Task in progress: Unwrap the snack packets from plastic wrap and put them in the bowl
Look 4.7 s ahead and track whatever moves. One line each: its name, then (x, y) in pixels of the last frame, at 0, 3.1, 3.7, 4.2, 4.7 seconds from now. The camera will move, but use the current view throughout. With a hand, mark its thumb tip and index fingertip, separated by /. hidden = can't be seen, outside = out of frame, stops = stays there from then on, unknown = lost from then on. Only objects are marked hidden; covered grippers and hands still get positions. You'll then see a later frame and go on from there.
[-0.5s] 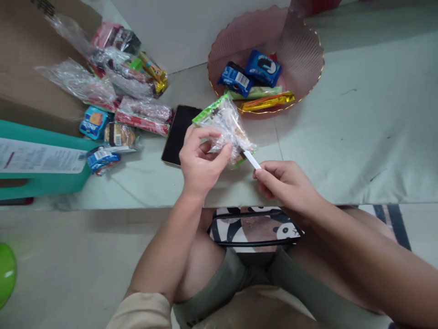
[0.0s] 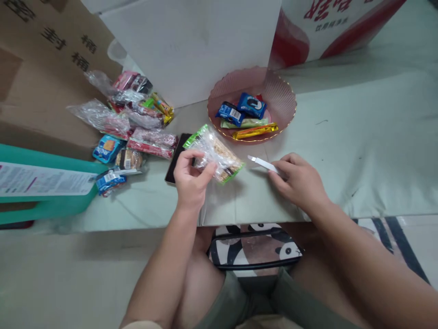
green-edged cracker packets: (215, 154) outside (342, 139) (225, 171) (228, 193)
clear plastic wrap: (214, 154) outside (340, 137) (224, 164) (236, 182)
white utility knife: (270, 167) (282, 159) stops
white paper cup with teal print: hidden outside (337, 92) stops
left hand: (217, 163)/(200, 158) outside (375, 159)/(340, 120) (224, 164)/(214, 147) (227, 187)/(231, 166)
right hand: (270, 172)/(268, 172) outside (340, 143)/(325, 135) (257, 180)/(256, 165) (249, 163)/(249, 168)

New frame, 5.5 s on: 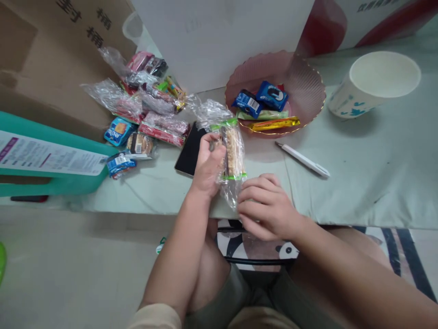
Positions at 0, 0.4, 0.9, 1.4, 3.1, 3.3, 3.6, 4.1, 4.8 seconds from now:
green-edged cracker packets: (231, 150) (248, 167) (256, 169) (263, 174) (325, 102) (281, 108) stops
clear plastic wrap: (222, 151) (241, 158) (247, 161) (230, 156) (169, 150) (181, 156) (194, 157) (241, 179) (248, 173)
left hand: (225, 143)/(217, 138) (242, 152)/(232, 158) (245, 155)/(238, 163) (222, 132)/(218, 149) (122, 131)/(130, 145) (148, 128)/(156, 150) (161, 124)/(167, 152) (205, 158)/(201, 165) (219, 152)/(209, 139)
right hand: (242, 211)/(242, 215) (253, 174)/(264, 154) (251, 174)/(266, 151) (276, 155)/(248, 165) (332, 99)/(326, 101) unknown

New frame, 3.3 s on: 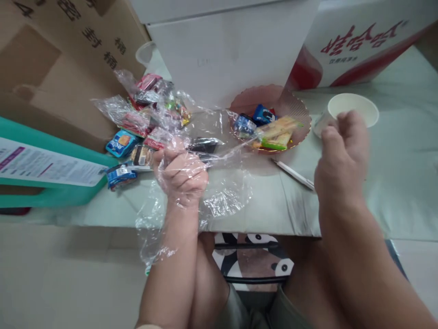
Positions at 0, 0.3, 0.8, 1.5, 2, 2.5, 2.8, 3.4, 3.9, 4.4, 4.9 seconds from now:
clear plastic wrap: (192, 169) (203, 171) (245, 192) (250, 186) (264, 189) (271, 188) (268, 184) (268, 184) (243, 175) (253, 179) (260, 176)
left hand: (167, 144)/(169, 163) (179, 141)/(179, 165) (213, 172)/(208, 177) (225, 167)/(215, 154) (235, 180)/(229, 168) (232, 170)/(225, 165) (231, 162)/(221, 165) (226, 163)/(223, 159) (209, 148)/(195, 158) (205, 146)/(200, 158) (217, 153)/(204, 160)

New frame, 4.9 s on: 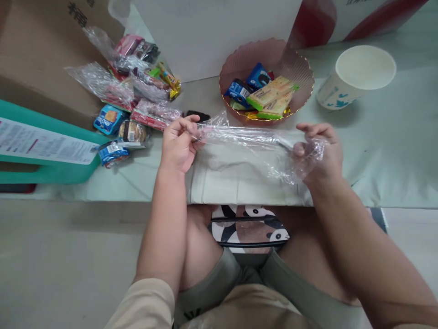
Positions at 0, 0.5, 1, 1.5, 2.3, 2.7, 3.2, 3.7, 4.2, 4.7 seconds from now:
clear plastic wrap: (250, 148) (242, 151) (269, 153) (268, 151) (245, 147) (247, 159) (245, 187) (266, 145) (257, 163) (259, 164)
left hand: (204, 125)/(190, 133) (201, 124)/(192, 130) (220, 138)/(221, 129) (220, 146)/(217, 148) (212, 142)/(210, 124) (207, 149)/(210, 122) (222, 169)/(236, 136) (257, 161)/(255, 149) (242, 144)/(239, 142) (227, 139)/(233, 151)
right hand: (301, 136)/(306, 139) (279, 152)/(284, 148) (299, 135)/(308, 140) (306, 136)/(317, 139) (286, 145)/(300, 123) (313, 139)/(327, 122) (250, 172)/(253, 173) (284, 139)/(287, 142) (269, 143)/(271, 143) (293, 132)/(284, 141)

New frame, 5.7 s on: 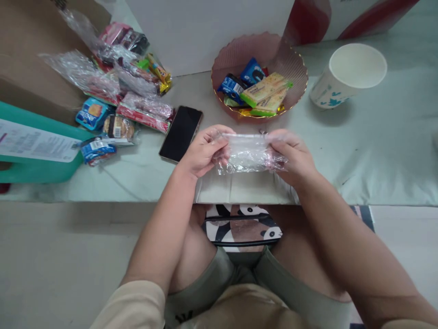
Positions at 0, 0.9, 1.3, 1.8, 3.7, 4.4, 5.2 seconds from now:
clear plastic wrap: (248, 153) (254, 144) (267, 135) (259, 159) (369, 71) hidden hidden
left hand: (233, 142)/(232, 137) (247, 147)/(234, 139) (257, 154)/(248, 151) (250, 148)/(249, 143) unknown
right hand: (265, 143)/(267, 140) (260, 146)/(272, 144) (280, 132)/(283, 119) (264, 143)/(266, 145) (366, 93)/(365, 104) (211, 151)/(218, 164) (213, 160)/(219, 150)

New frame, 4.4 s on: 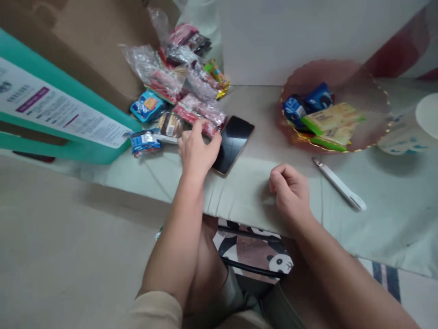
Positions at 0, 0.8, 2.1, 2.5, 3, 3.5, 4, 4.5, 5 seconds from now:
white utility knife: (340, 185) (340, 185) (306, 185) (299, 184) (288, 190) (321, 179) (377, 195) stops
red snack packets: (200, 114) hidden (261, 154) (264, 152) (259, 143) (255, 138) (286, 181) (282, 182) (278, 179)
clear plastic wrap: (203, 111) hidden (266, 154) (270, 151) (264, 141) (258, 134) (287, 177) (283, 177) (299, 176)
right hand: (270, 171)/(273, 186) (273, 182)/(280, 172) (295, 182)/(288, 187) (288, 182)/(285, 188) (276, 184)/(274, 200) (309, 180)/(308, 180) (324, 179)/(320, 163) (307, 185)/(299, 185) (379, 186)/(369, 181)

